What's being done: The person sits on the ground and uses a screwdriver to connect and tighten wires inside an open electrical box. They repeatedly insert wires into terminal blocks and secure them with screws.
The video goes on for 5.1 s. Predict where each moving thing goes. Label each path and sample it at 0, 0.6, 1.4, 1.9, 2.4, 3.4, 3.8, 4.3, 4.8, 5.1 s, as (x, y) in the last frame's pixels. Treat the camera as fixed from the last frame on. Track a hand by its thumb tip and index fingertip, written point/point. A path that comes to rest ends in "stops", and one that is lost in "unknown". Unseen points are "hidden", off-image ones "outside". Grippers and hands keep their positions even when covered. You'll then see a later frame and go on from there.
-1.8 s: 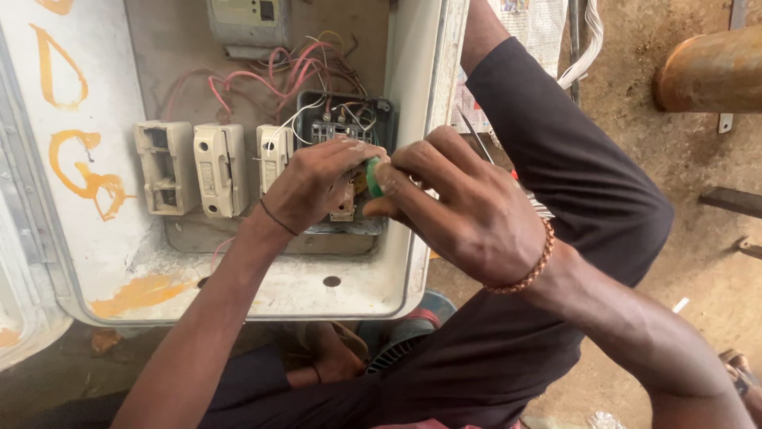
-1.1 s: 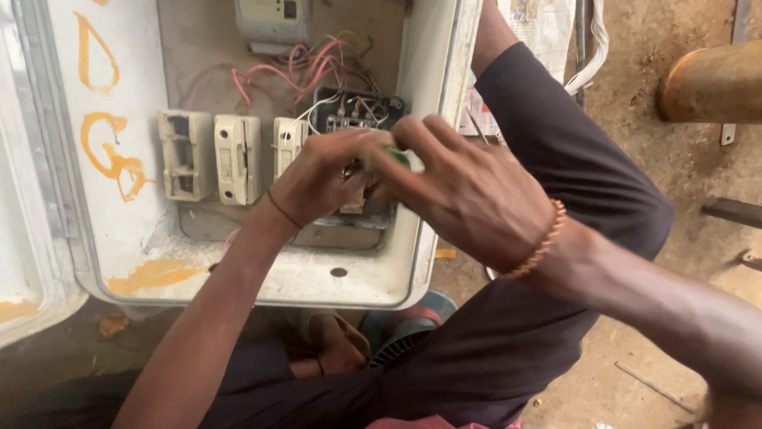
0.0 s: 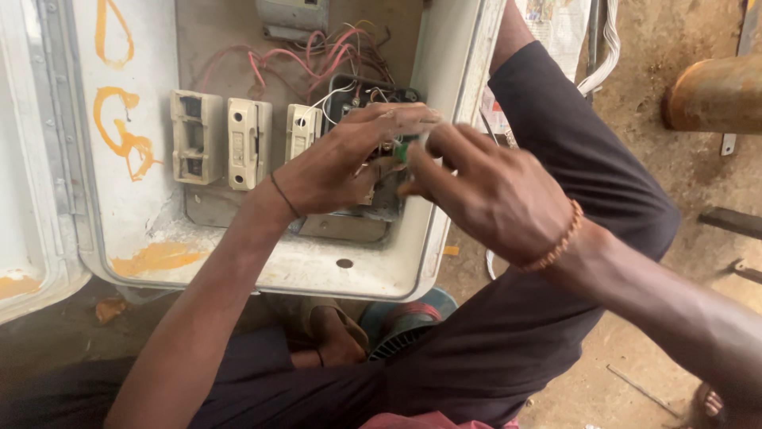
green-handled screwdriver: (402, 153) (409, 151) (421, 145) (423, 137) (430, 144) (445, 142) (467, 145) (454, 141) (476, 160) (446, 150)
left hand: (399, 167)/(426, 128) (404, 170)/(424, 126) (396, 155)/(421, 126) (395, 151)/(424, 122) (400, 149)/(426, 126) (379, 77)/(367, 63) (377, 81)/(369, 54) (395, 128)/(395, 117) stops
right hand: (399, 182)/(416, 149) (408, 173)/(445, 153) (462, 173)/(412, 138) (460, 167)/(413, 129) (468, 176)/(419, 133) (492, 154)/(450, 125) (480, 158)/(465, 125) (450, 145)/(462, 144) (477, 175)/(507, 159) (473, 160)/(466, 142)

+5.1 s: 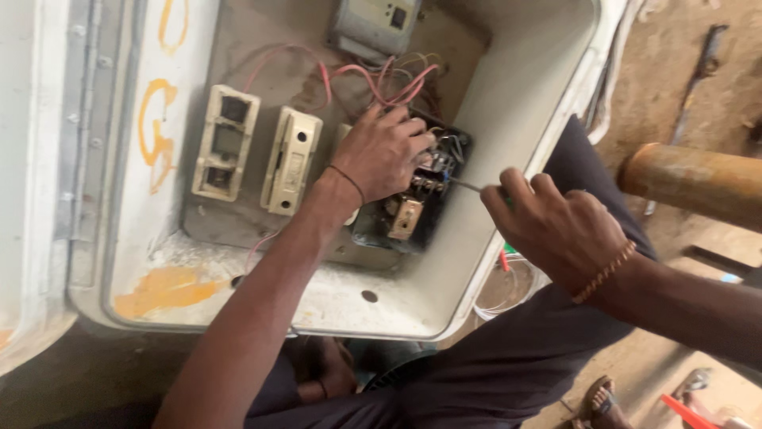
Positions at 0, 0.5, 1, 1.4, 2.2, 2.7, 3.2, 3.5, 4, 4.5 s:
green-handled screwdriver: (488, 193) (487, 195) (494, 194) (497, 195) (502, 199) (505, 199) (509, 201) (509, 200) (512, 204) (514, 205)
left hand: (424, 158)/(424, 144) (419, 152)/(423, 142) (422, 158)/(422, 148) (428, 165)/(426, 147) (432, 170)/(431, 149) stops
right hand: (515, 208)/(511, 190) (513, 207)/(500, 181) (530, 223)/(490, 184) (539, 225)/(494, 180) (542, 227)/(500, 191) (548, 229)/(502, 193) (554, 233)/(505, 192) stops

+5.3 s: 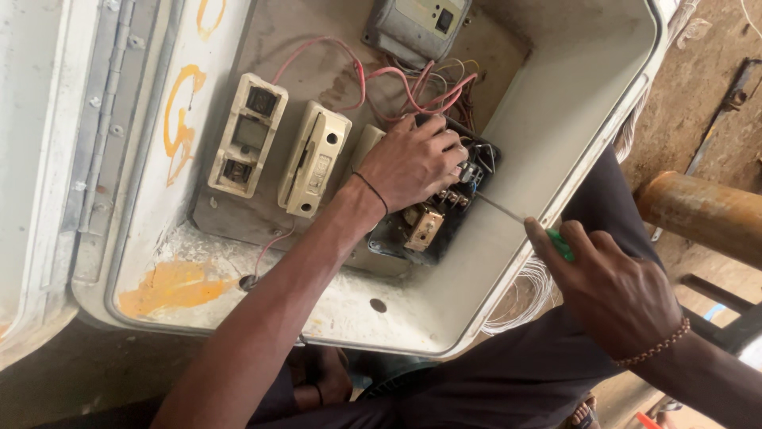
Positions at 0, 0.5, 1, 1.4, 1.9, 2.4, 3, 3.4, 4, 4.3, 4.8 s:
green-handled screwdriver: (532, 226) (533, 229) (534, 226) (527, 224) (526, 208) (521, 224) (519, 224) (518, 211) (525, 207) (527, 208) (548, 230)
right hand: (570, 262)/(530, 216) (568, 266)/(529, 218) (542, 253)/(545, 212) (528, 248)/(560, 244) (523, 227)/(547, 224) (534, 252)/(539, 226) (541, 245)/(545, 236) (533, 228)/(542, 214) (548, 224)/(540, 201) (555, 235)/(532, 197) (580, 274)/(552, 214)

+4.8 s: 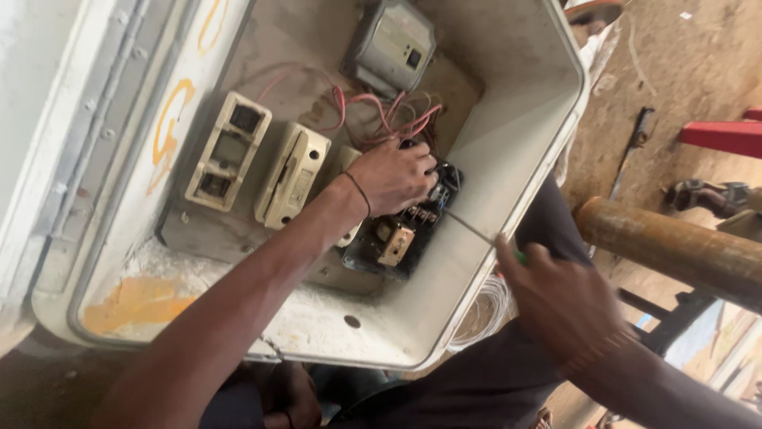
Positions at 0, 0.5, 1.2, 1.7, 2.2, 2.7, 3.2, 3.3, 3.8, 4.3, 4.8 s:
green-handled screwdriver: (500, 248) (522, 298) (474, 318) (469, 321) (497, 293) (511, 299) (482, 266) (481, 257) (482, 255) (481, 253) (484, 246)
left hand: (421, 198)/(418, 184) (416, 199)/(414, 182) (415, 206)/(414, 185) (413, 203)/(411, 184) (416, 208)/(418, 187) (411, 210)/(417, 181) (411, 204)/(412, 181) (412, 205)/(416, 181) (418, 204)/(420, 182) stops
right hand: (529, 287)/(502, 234) (532, 333)/(529, 290) (485, 348)/(479, 306) (479, 353)/(474, 310) (508, 326)/(506, 289) (530, 335)/(529, 305) (501, 303)/(499, 275) (498, 292)/(494, 262) (497, 283)/(489, 255) (496, 282)/(489, 255) (504, 275)/(485, 240)

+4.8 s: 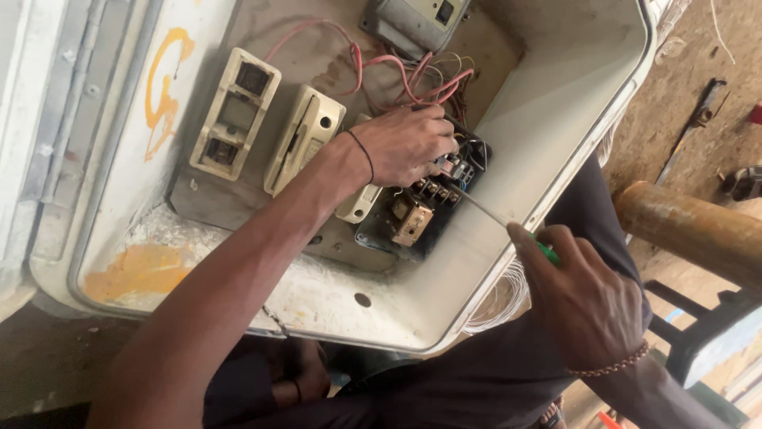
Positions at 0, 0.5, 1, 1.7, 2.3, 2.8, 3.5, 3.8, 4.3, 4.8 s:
green-handled screwdriver: (512, 230) (506, 220) (504, 213) (504, 218) (503, 222) (506, 217) (490, 203) (483, 188) (474, 182) (472, 181)
left hand: (441, 178)/(444, 158) (447, 175)/(450, 153) (449, 173)/(450, 153) (446, 175)/(455, 151) (450, 176)/(452, 154) (450, 174)/(452, 154) (440, 169)/(438, 153) (441, 166)/(444, 145) stops
right hand: (531, 263)/(514, 224) (503, 238)/(538, 239) (516, 242)/(554, 257) (503, 234)/(537, 235) (496, 243)/(531, 220) (512, 237)/(538, 226) (517, 233)/(511, 188) (490, 209)/(508, 197) (503, 208)/(510, 192) (500, 207)/(507, 197)

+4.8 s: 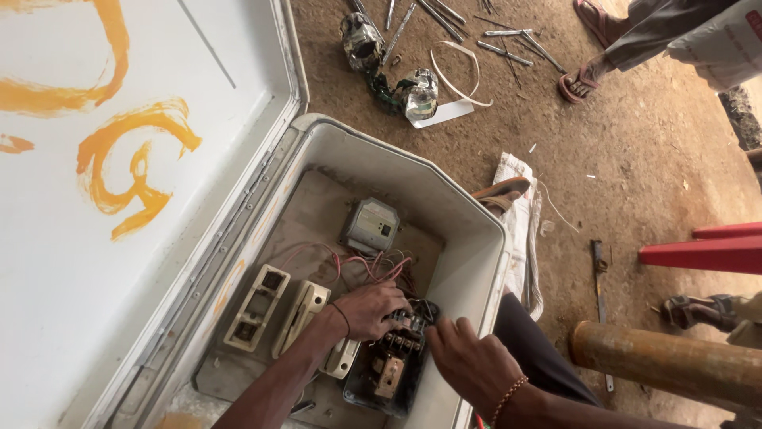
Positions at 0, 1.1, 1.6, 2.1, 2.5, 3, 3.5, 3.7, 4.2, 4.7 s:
green-handled screwdriver: (427, 338) (427, 343) (430, 336) (433, 329) (435, 324) (439, 326) (441, 323) (440, 332) (479, 404) (487, 391)
left hand: (406, 328)/(405, 313) (409, 326)/(409, 310) (417, 324)/(415, 307) (418, 318)/(416, 301) (413, 317)/(412, 303) (415, 316)/(413, 303) (414, 317)/(413, 302) (409, 316)/(409, 299) (379, 298)/(381, 283) (376, 320)/(387, 300)
right hand: (454, 356)/(456, 347) (452, 353)/(460, 350) (458, 329)/(451, 313) unknown

